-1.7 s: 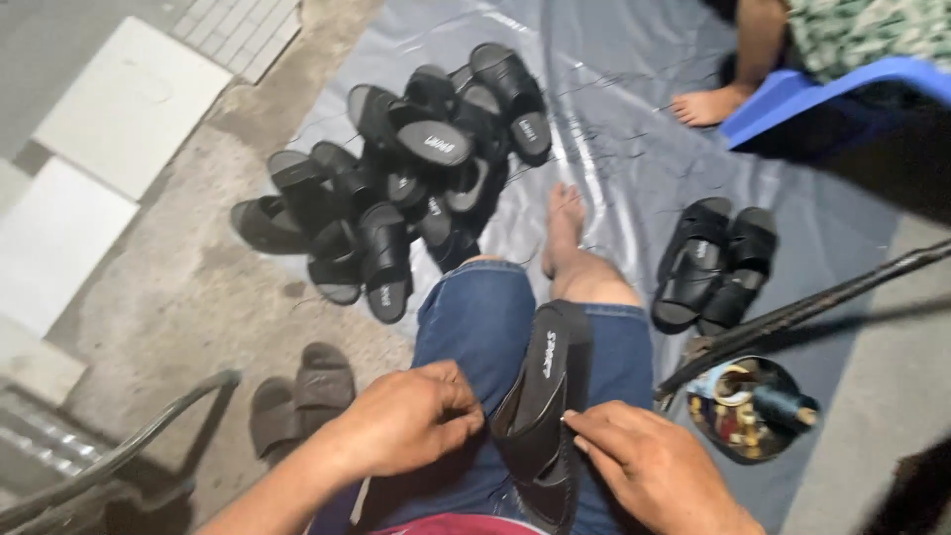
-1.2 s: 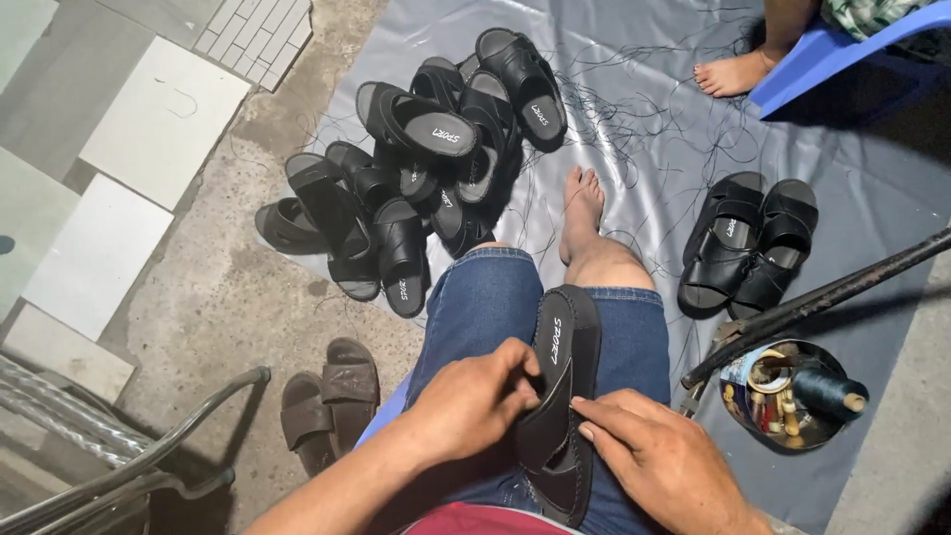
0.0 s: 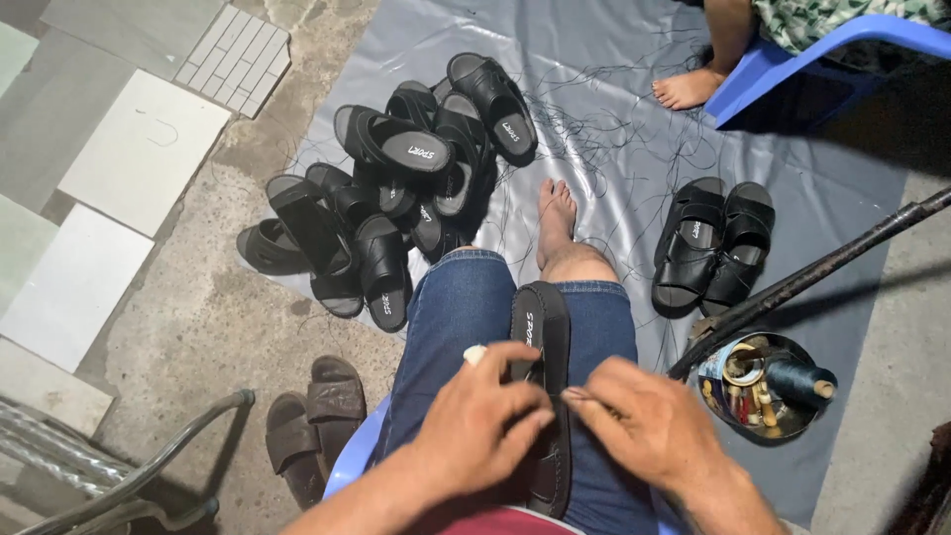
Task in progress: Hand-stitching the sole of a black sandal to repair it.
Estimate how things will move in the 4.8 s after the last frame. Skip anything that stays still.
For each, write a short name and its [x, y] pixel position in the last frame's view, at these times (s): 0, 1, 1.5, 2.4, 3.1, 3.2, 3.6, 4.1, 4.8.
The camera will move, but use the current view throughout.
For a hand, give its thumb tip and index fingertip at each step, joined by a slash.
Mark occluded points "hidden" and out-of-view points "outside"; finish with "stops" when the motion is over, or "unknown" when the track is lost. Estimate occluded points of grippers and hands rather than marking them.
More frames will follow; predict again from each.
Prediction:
stitching awl: [588, 397] [596, 390] [600, 387] [669, 430] [557, 397] [557, 412] [584, 385] [559, 389] [556, 384]
left hand: [545, 416]/[542, 409] [495, 395]/[518, 367] [448, 319]/[472, 325] [368, 318]/[368, 330] [489, 391]/[511, 309] [503, 396]/[518, 308] [537, 413]/[528, 370] [527, 399]/[518, 411] [524, 398]/[518, 409]
right hand: [571, 400]/[588, 405] [680, 391]/[673, 352] [569, 385]/[560, 375] [626, 436]/[613, 397] [515, 393]/[528, 375] [508, 403]/[521, 394] [612, 405]/[572, 374] [591, 399]/[554, 385] [594, 396]/[551, 383]

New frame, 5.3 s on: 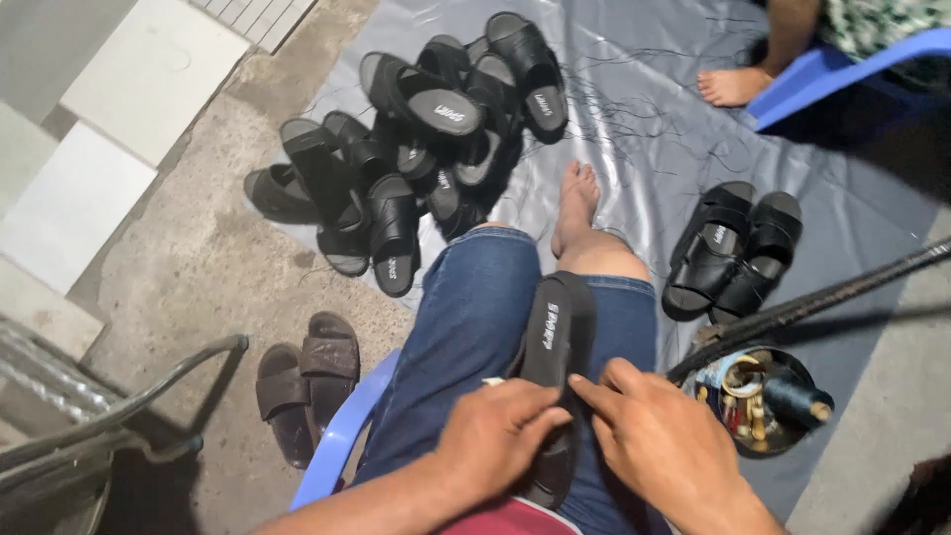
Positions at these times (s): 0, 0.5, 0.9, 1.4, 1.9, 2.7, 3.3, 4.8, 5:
black cross-strap sandal: [556, 372] [548, 362] [543, 361] [549, 372] [552, 382] [554, 384] [550, 387] [562, 396] [556, 399]
stitching awl: hidden hidden hidden hidden [574, 381] [575, 381] hidden outside [855, 419]
left hand: [565, 416]/[559, 397] [551, 424]/[557, 393] [547, 423]/[555, 394] [535, 415]/[543, 394] [523, 383]/[536, 380] [532, 377]/[557, 305] [518, 372]/[576, 364] [540, 426]/[548, 416] [514, 388]/[537, 356]
right hand: [593, 417]/[574, 378] [592, 401]/[568, 382] [583, 395]/[560, 376] [579, 405]/[567, 379] [583, 403]/[570, 380] [587, 408]/[571, 379] [679, 414]/[636, 367] outside [672, 389]/[665, 359]

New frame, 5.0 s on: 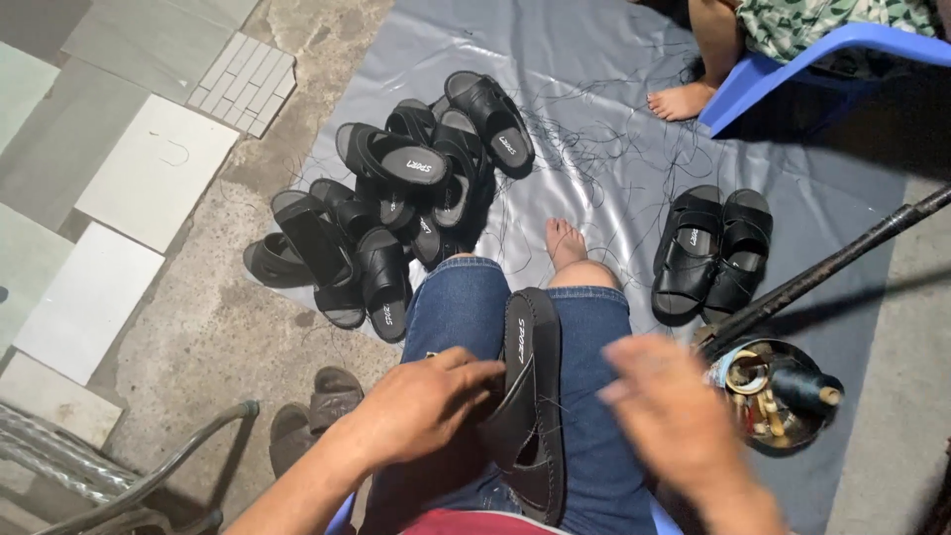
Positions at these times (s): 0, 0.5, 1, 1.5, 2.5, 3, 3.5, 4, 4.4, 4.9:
black cross-strap sandal: [529, 404] [530, 399] [528, 384] [528, 391] [530, 372] [529, 369] [524, 383] [522, 400] [521, 396] [535, 388]
stitching awl: [810, 384] [594, 393] [592, 384] [573, 380] hidden hidden [542, 388] [539, 388] [553, 378] hidden
left hand: [484, 397]/[504, 366] [447, 349]/[474, 347] [514, 365]/[520, 355] [405, 320]/[389, 317] [533, 404]/[523, 410] [535, 412]/[536, 414] [457, 419]/[454, 423] [492, 379]/[492, 362] [491, 387]/[539, 362] [564, 407]/[562, 361]
right hand: [635, 379]/[625, 352] [572, 386]/[565, 382] [564, 383]/[562, 378] [602, 401]/[567, 372] [567, 410]/[538, 378] [543, 396]/[554, 394] [544, 401]/[536, 386] [545, 403]/[537, 384] [593, 404]/[555, 368] [628, 397]/[582, 354]

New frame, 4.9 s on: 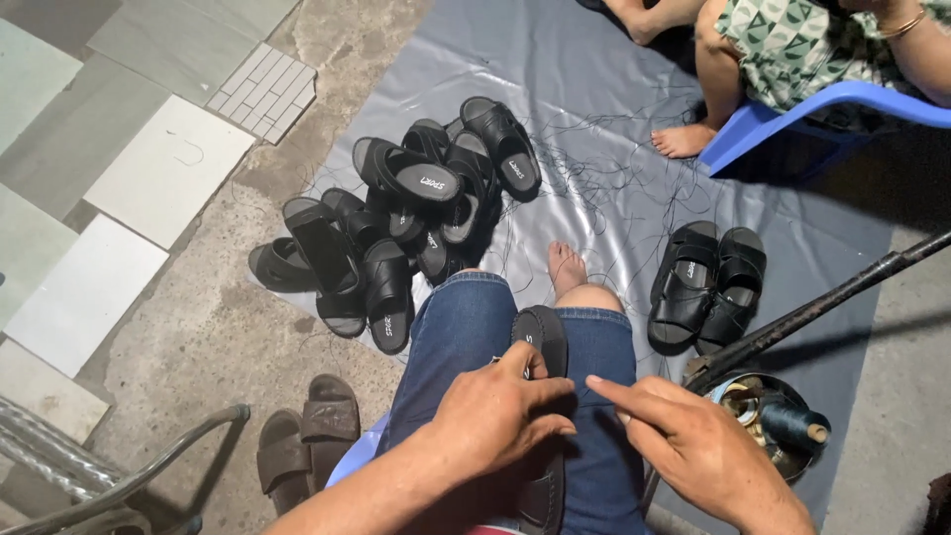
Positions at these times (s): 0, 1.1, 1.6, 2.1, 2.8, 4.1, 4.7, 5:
black cross-strap sandal: [544, 409] [544, 387] [540, 374] [535, 420] [532, 411] [532, 411] [543, 422] [542, 420]
stitching awl: hidden hidden hidden [743, 430] [585, 406] [637, 476] [592, 433] [568, 410]
left hand: [573, 428]/[571, 383] [541, 444]/[532, 432] [548, 435]/[534, 438] [499, 423]/[517, 392] [404, 312]/[430, 330] [340, 341]/[343, 366] [533, 435]/[535, 361] [529, 421]/[512, 414]
right hand: [633, 422]/[590, 377] [565, 408]/[563, 400] [597, 424]/[599, 419] [729, 391]/[731, 375] [552, 401]/[545, 388] [596, 474]/[592, 477] [639, 439]/[609, 403] [595, 429]/[562, 409]

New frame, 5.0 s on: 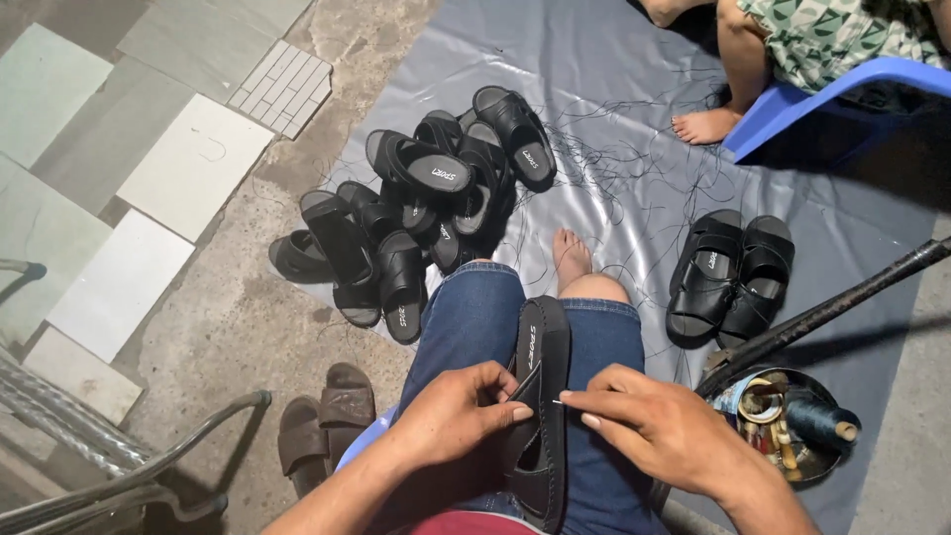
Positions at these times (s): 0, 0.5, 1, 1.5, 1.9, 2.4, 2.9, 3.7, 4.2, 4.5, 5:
black cross-strap sandal: [539, 410] [533, 408] [531, 407] [536, 407] [537, 385] [522, 380] [532, 372] [535, 376] [529, 405] [525, 404] [539, 392]
stitching awl: [566, 401] [550, 392] [547, 392] [548, 394] hidden hidden hidden [550, 395] [545, 392] hidden hidden
left hand: [527, 411]/[510, 405] [522, 406]/[512, 402] [521, 406]/[510, 402] [532, 417]/[519, 412] [547, 438]/[549, 413] [526, 431]/[533, 415] [524, 424]/[526, 417] [508, 397]/[518, 398] [499, 398]/[514, 377] [496, 393]/[548, 372] [556, 415]/[565, 391]
right hand: [593, 420]/[560, 400] [581, 403]/[546, 389] [582, 402]/[547, 389] [580, 413]/[550, 390] [582, 427]/[562, 394] [569, 404]/[540, 389] [555, 408]/[551, 391] [557, 414]/[546, 395] [551, 413]/[544, 392] [602, 415]/[566, 377] [621, 433]/[585, 382]

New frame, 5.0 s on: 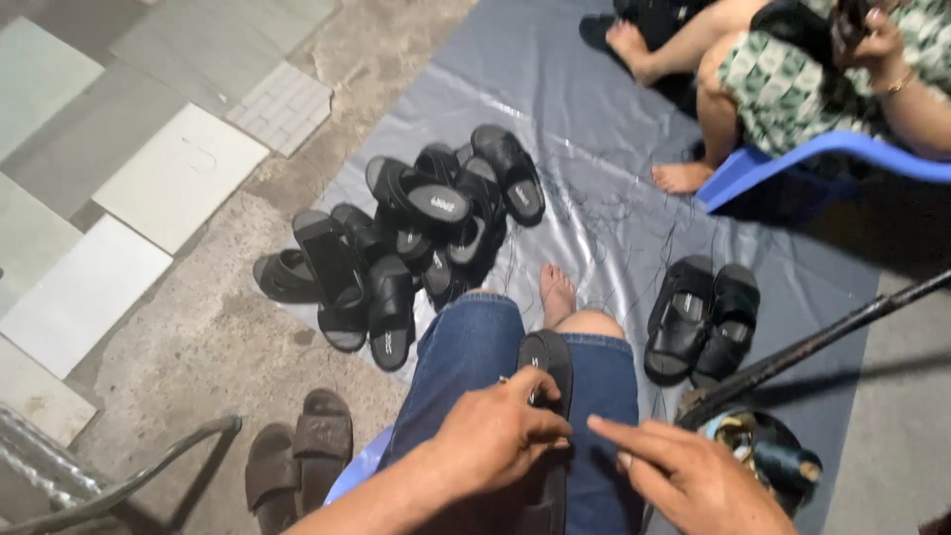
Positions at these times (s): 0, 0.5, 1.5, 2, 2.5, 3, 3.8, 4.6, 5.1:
stitching awl: hidden hidden hidden [602, 431] [597, 439] [579, 431] [554, 421] stops
left hand: [566, 446]/[574, 424] [549, 444]/[550, 439] [507, 424]/[532, 389] [467, 380]/[489, 397] [518, 412]/[533, 391] [417, 361]/[400, 358] [537, 438]/[533, 438] [476, 428]/[477, 428] [521, 419]/[524, 398]
right hand: [626, 466]/[590, 415] [571, 445]/[579, 458] [615, 438]/[615, 404] [576, 425]/[575, 419] [564, 425]/[563, 419] [606, 436]/[580, 401] [586, 442]/[554, 418] [559, 439]/[549, 419] [561, 442]/[552, 417]

